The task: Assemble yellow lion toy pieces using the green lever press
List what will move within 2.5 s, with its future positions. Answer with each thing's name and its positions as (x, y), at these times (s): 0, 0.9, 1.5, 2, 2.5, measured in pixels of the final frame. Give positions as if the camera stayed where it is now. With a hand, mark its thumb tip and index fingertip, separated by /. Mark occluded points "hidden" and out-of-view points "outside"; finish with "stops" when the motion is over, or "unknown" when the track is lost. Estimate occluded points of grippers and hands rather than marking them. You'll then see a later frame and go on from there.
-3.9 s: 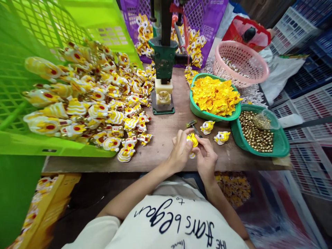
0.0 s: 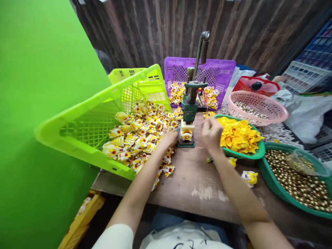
yellow and white lion toy: (187, 136) (219, 172) (258, 191) (247, 181) (254, 183)
right hand: (200, 119)/(197, 123) (231, 183)/(221, 170) (254, 198)/(263, 187) (251, 192)/(258, 181) (201, 173)/(198, 163)

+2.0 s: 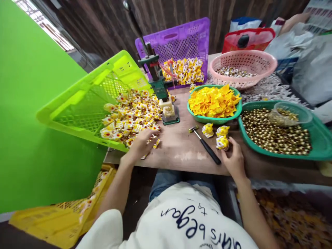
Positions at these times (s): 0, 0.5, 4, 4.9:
yellow and white lion toy: hidden (161, 133) (191, 136) (178, 137)
small lion face piece: hidden hidden (179, 114) (174, 135)
left hand: (159, 144)/(161, 137) (164, 133)/(164, 131) (176, 114)/(178, 110) (172, 129)/(176, 130)
right hand: (224, 150)/(230, 140) (173, 140)/(169, 132) (187, 137)/(193, 130) (176, 139)/(178, 135)

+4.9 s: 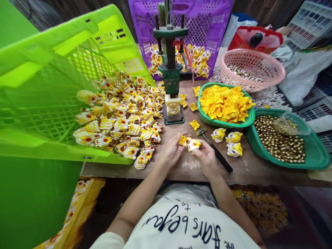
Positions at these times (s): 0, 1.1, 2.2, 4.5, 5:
yellow and white lion toy: (193, 145) (189, 150) (177, 142) (193, 148) (184, 135)
left hand: (182, 133)/(186, 134) (184, 137)/(190, 138) (172, 131)/(180, 130) (202, 149)/(199, 141) (188, 127)/(190, 129)
right hand: (193, 149)/(192, 141) (183, 156)/(188, 145) (193, 128)/(189, 120) (201, 151)/(194, 146) (187, 140)/(188, 127)

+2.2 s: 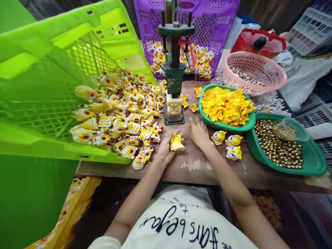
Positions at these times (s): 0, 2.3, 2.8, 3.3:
yellow and white lion toy: (177, 143) (193, 150) (185, 137) (173, 113)
left hand: (172, 132)/(180, 131) (202, 151)/(199, 143) (189, 129)/(190, 130) unknown
right hand: (193, 129)/(189, 121) (201, 153)/(194, 148) (188, 141)/(189, 128) (171, 116)/(175, 107)

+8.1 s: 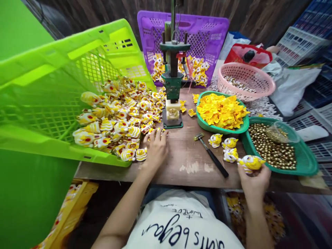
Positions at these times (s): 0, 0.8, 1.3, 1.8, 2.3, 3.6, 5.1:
yellow and white lion toy: (251, 163) (236, 158) stops
yellow and white lion toy: hidden (180, 130) (207, 155) (208, 157) (197, 155) (198, 155) (180, 152)
small lion face piece: hidden hidden hidden (192, 130) (195, 148) hidden hidden
yellow plastic shell piece: (191, 113) (191, 113) (191, 113) hidden hidden hidden (194, 148)
left hand: (165, 142)/(167, 131) (179, 129)/(180, 134) (192, 121)/(193, 117) (189, 125)/(191, 126) (195, 143)/(198, 141) (195, 142)/(200, 145) (174, 140)/(182, 142)
right hand: (237, 164)/(252, 161) (227, 163)/(233, 154) (202, 156)/(207, 148) (209, 155)/(207, 149) (203, 155)/(197, 150) (192, 157)/(194, 147) (196, 145)/(198, 146)

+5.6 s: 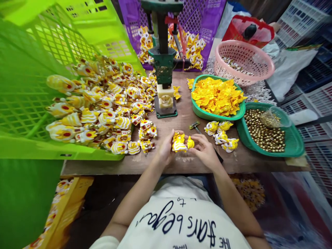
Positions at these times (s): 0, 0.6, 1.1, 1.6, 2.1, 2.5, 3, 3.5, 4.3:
yellow and white lion toy: (179, 143) (185, 145) (191, 141) (188, 139) (189, 139) (191, 139) (192, 140) stops
yellow plastic shell piece: (190, 142) (187, 136) (193, 134) (189, 133) (191, 135) (193, 136) (194, 136) stops
right hand: (188, 150)/(189, 139) (187, 137)/(186, 134) (197, 131)/(194, 133) (191, 137)/(192, 133) (193, 139)/(192, 134) (194, 139)/(193, 134) (196, 139)/(195, 135) (195, 142)/(195, 136) (195, 146)/(200, 133)

